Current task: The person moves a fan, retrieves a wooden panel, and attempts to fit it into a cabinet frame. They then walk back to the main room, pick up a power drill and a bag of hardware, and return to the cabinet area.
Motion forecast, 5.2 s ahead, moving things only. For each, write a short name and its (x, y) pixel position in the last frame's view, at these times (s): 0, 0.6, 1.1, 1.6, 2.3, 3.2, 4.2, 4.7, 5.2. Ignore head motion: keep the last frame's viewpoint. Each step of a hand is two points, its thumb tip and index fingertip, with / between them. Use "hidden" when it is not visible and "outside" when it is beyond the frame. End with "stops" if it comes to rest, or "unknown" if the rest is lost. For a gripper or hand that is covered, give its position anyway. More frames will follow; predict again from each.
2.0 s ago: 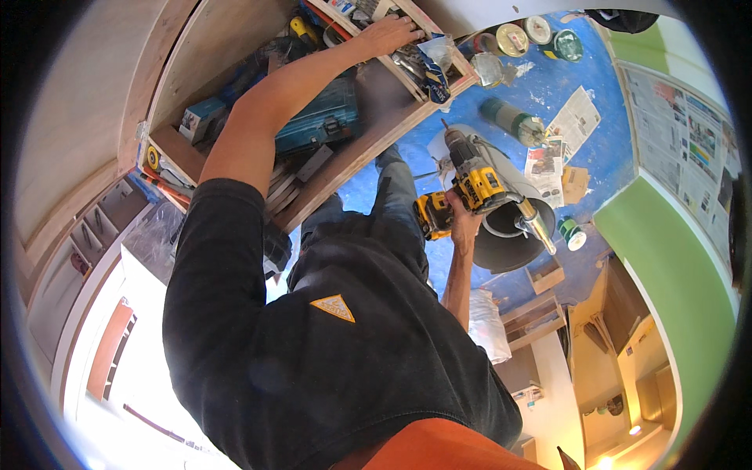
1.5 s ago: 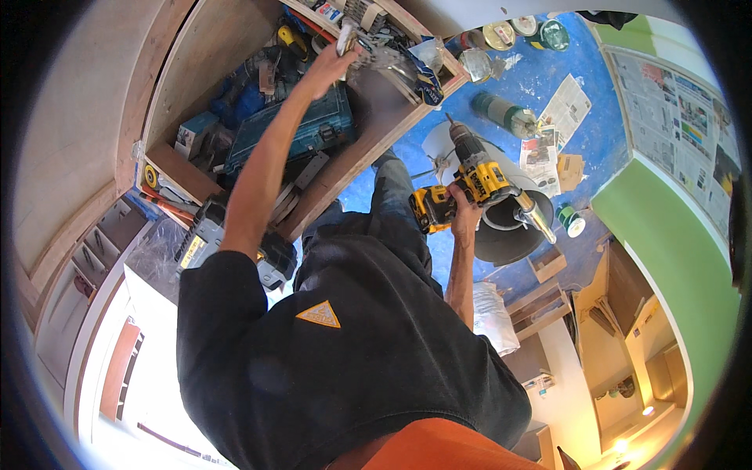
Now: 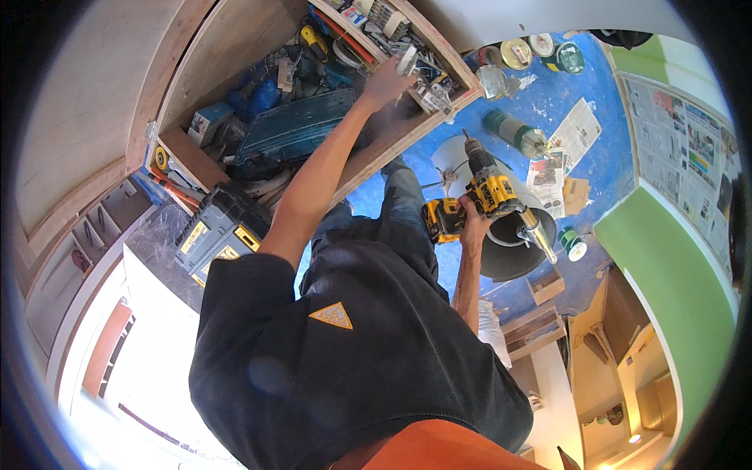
yellow and black cordless drill: (483, 192) (477, 196) (337, 305) (233, 369) (185, 302) (108, 224) (54, 173) (42, 169) hidden
blue plastic hardware bag: (435, 94) (314, 158) (255, 321) (247, 357) (176, 321) (92, 244) (65, 207) (62, 200) (64, 193)
metal cabinet hinge: (407, 61) (283, 171) (256, 322) (256, 362) (181, 328) (96, 245) (69, 214) (66, 206) (68, 204)
metal cabinet hinge: hidden (332, 183) (288, 314) (269, 349) (195, 322) (108, 242) (72, 201) (68, 192) (69, 188)
left hand: (418, 79)/(412, 66) (301, 177)/(295, 155) (267, 318)/(254, 310) (259, 354)/(253, 353) (187, 323)/(182, 319) (99, 243)/(98, 239) (69, 208)/(69, 206) (66, 199)/(66, 198) (69, 196)/(70, 198)
right hand: (465, 197)/(469, 196) (462, 197)/(466, 196) (339, 286)/(332, 257) (235, 349)/(223, 335) (196, 297)/(192, 285) (118, 214)/(119, 216) (61, 166)/(60, 162) (47, 161)/(47, 159) (43, 155)/(42, 154)

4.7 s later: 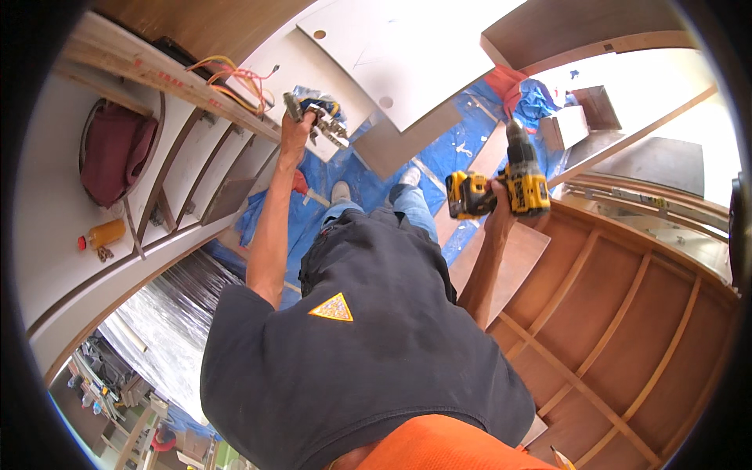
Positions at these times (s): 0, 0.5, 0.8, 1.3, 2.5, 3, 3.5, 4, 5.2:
yellow and black cordless drill: (510, 188) (521, 8) outside outside stops
blue plastic hardware bag: (322, 108) (340, 103) (371, 109) (358, 95) (313, 89) (309, 80) (320, 55) stops
metal cabinet hinge: (293, 107) (298, 123) (329, 146) (315, 130) (289, 95) (292, 95) stops
metal cabinet hinge: (333, 134) (344, 130) (372, 143) (364, 125) (322, 108) (316, 110) (309, 112) stops
left hand: (315, 113)/(318, 107) (317, 122)/(310, 116) (340, 143)/(329, 139) (330, 127)/(320, 122) (305, 101)/(299, 99) (313, 96)/(286, 88) (318, 167)/(303, 159) (335, 254)/(327, 251) (333, 248)/(330, 247)
right hand: (494, 183)/(501, 177) (500, 14)/(502, 13) outside outside unknown

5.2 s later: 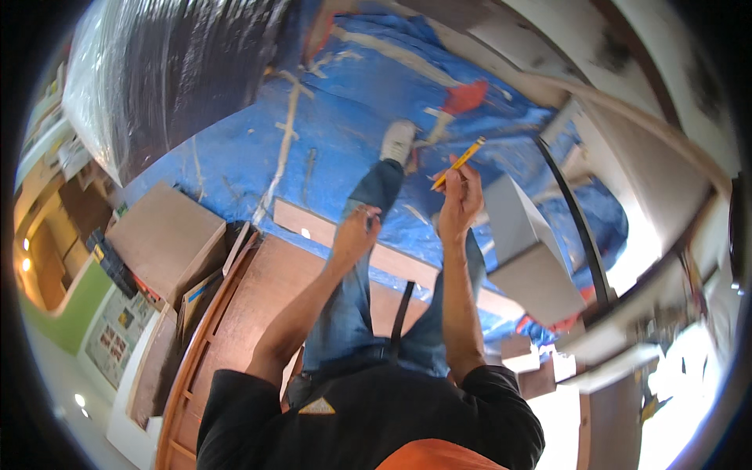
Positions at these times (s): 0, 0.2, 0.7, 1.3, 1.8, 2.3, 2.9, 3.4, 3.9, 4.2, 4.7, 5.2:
metal cabinet hinge: (665, 323) (665, 323) (665, 323) (665, 323) (660, 330) (675, 389) (700, 311) (692, 280) (700, 295) stops
white cabinet door panel with two holes: (613, 368) (613, 368) (613, 368) (613, 368) (613, 368) (613, 368) (613, 368) (613, 368) (613, 368) (613, 368) (637, 326) (640, 320)
yellow pencil: (458, 163) outside hidden hidden hidden hidden hidden hidden hidden hidden hidden hidden
left hand: (374, 220)/(375, 210) (376, 224)/(379, 215) (410, 210)/(415, 198) (627, 298)/(634, 270) (638, 341)/(637, 326) (693, 376)/(696, 367) (692, 319)/(695, 294) (687, 256)/(686, 249) (690, 305)/(697, 306) (642, 342)/(664, 335) (636, 301)/(650, 278) (634, 298)/(646, 278)
right hand: (451, 175)/(451, 166) outside unknown

